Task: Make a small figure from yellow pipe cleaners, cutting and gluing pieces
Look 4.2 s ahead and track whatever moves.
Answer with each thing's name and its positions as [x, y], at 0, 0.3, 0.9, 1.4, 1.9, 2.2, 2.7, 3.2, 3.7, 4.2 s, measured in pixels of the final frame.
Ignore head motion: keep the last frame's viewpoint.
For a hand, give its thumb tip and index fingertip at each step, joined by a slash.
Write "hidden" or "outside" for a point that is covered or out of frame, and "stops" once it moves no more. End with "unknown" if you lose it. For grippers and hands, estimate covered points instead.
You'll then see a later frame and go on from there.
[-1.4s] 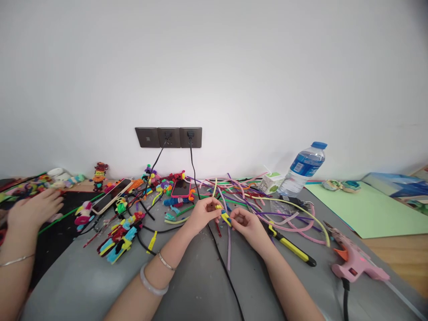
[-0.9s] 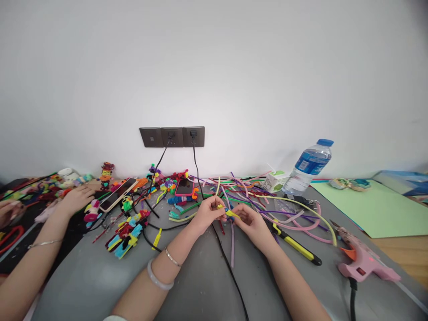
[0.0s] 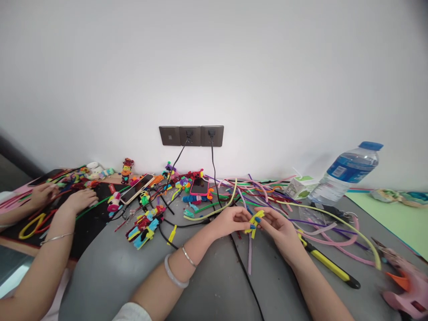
bunch of short bright yellow pipe cleaner pieces: [255, 221] [255, 221] [255, 216] [260, 217] [260, 215] [260, 215] [257, 218] [247, 209] [252, 216] [251, 216]
left hand: [258, 229]/[252, 222] [258, 226]/[255, 225] [253, 222]/[252, 231] [253, 224]/[252, 235] [253, 223]/[250, 234] [251, 224]/[251, 234] [253, 227]/[252, 234] [244, 215]/[243, 226] [246, 221]/[240, 229] [245, 221]/[242, 226]
right hand: [257, 217]/[254, 211] [257, 217]/[252, 213] [258, 216]/[251, 216] [253, 219]/[247, 218] [261, 217]/[259, 216] [261, 217]/[258, 216] [257, 219]/[255, 225] [250, 217]/[246, 210] [302, 265]/[297, 256] [295, 269]/[292, 262]

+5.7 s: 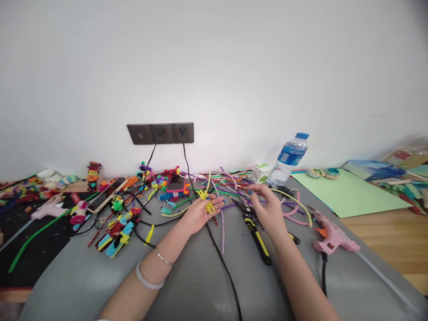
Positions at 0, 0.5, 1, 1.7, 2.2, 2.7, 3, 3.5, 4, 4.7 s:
bunch of short bright yellow pipe cleaner pieces: [207, 202] [202, 199] [208, 204] [212, 204] [213, 207] [213, 206] [214, 206] [214, 208] [222, 213] [222, 213]
long pale yellow pipe cleaner: [288, 195] [288, 195] [288, 195] [290, 196] [261, 176] [262, 172] [252, 185] [246, 175] [232, 182] [237, 179]
right hand: [252, 192]/[246, 190] [230, 181]/[223, 178] [238, 178]/[231, 178] [262, 191]/[253, 189] [261, 178]/[257, 177] [274, 173]/[266, 172] [258, 183]/[256, 187] [251, 176]/[246, 178] [230, 181]/[232, 184] [240, 172]/[240, 172]

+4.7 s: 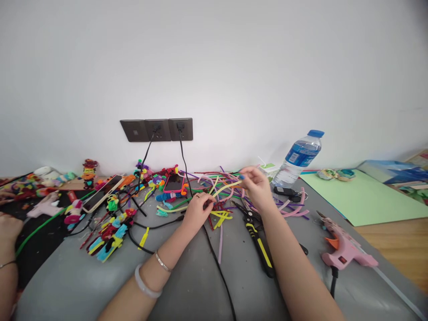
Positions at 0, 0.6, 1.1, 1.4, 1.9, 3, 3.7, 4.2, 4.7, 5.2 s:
long pale yellow pipe cleaner: [238, 183] [280, 186] [244, 193] [239, 194] [214, 193] [208, 196] [205, 198] [208, 187] [230, 189] [224, 190]
left hand: [211, 203]/[215, 204] [207, 197]/[214, 196] [217, 210]/[220, 202] [211, 203]/[213, 205] [206, 198]/[204, 193] [201, 193]/[197, 192] [200, 192]/[199, 189] [194, 188]/[194, 189] [209, 201]/[211, 199] [207, 198]/[209, 197]
right hand: [241, 174]/[242, 174] [301, 165]/[301, 164] [254, 170]/[256, 176] [248, 170]/[249, 182] [218, 189]/[219, 191] [215, 197]/[220, 198] [213, 201]/[219, 202] [222, 184]/[221, 180] [216, 193]/[213, 196] [235, 176]/[233, 189]

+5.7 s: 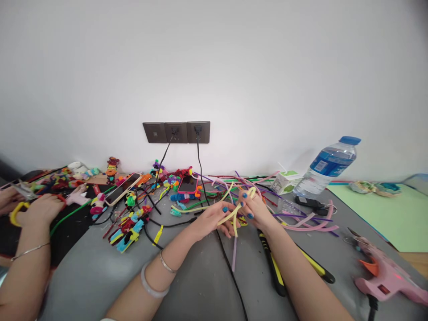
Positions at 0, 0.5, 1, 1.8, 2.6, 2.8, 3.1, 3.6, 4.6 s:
long pale yellow pipe cleaner: [239, 204] [239, 198] [232, 196] [223, 188] [231, 197] [236, 202] [239, 209] [239, 208] [231, 198]
black and yellow cutting pliers: [264, 241] [264, 241] [264, 241] [271, 242] [278, 255] [266, 253] [269, 248] [269, 246] [336, 251]
left hand: [232, 211]/[237, 212] [234, 212]/[227, 221] [228, 205]/[224, 215] [221, 198]/[222, 205] [225, 208]/[220, 216] [227, 211]/[220, 220] [229, 215]/[221, 224] [227, 215]/[218, 223] [225, 210]/[221, 217]
right hand: [241, 191]/[243, 205] [235, 194]/[235, 206] [249, 180]/[246, 185] [278, 261]/[279, 233] [296, 302]/[261, 268] [285, 294]/[251, 263] [283, 275]/[255, 252] [273, 273]/[251, 251] [320, 278]/[301, 250]

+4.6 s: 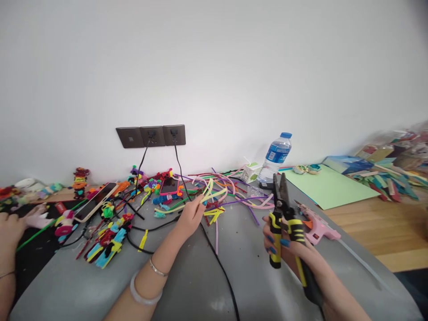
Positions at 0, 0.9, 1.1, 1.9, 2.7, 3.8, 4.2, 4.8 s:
long pale yellow pipe cleaner: [210, 192] [230, 212] [224, 216] [225, 219] [223, 214] [210, 193] stops
black and yellow cutting pliers: [284, 214] [266, 220] stops
left hand: [205, 202]/[203, 210] [219, 216]/[218, 224] [219, 220]/[220, 227] [225, 217]/[230, 225] [220, 209]/[220, 217] [206, 195]/[205, 199] [206, 202]/[205, 201] [207, 197]/[206, 202]
right hand: [276, 237]/[264, 221] [234, 226]/[223, 221] [226, 224]/[219, 217] [232, 213]/[232, 217] [222, 214]/[225, 213] [212, 190]/[212, 193] [211, 192]/[213, 191] [210, 194]/[212, 194]

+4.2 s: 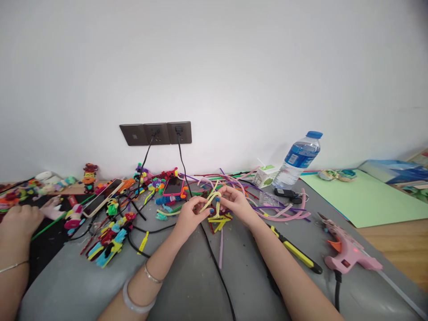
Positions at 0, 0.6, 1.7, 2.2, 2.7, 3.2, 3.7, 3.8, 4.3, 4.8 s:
long pale yellow pipe cleaner: [213, 198] [215, 199] [218, 198] [219, 193] [218, 200] [217, 201] [217, 203] [218, 206] [219, 212] [220, 219]
left hand: [210, 209]/[209, 207] [211, 204]/[210, 207] [214, 207]/[214, 208] [208, 200]/[208, 206] [218, 213]/[217, 214] [217, 211]/[217, 213] [219, 216]/[217, 219] [220, 219]/[219, 222] [223, 224]/[221, 227] [224, 228]/[223, 231]
right hand: [215, 198]/[218, 197] [215, 200]/[217, 200] [220, 194]/[222, 197] [223, 192]/[226, 203] [219, 201]/[221, 203] [216, 204]/[219, 204] [218, 205]/[219, 206] stops

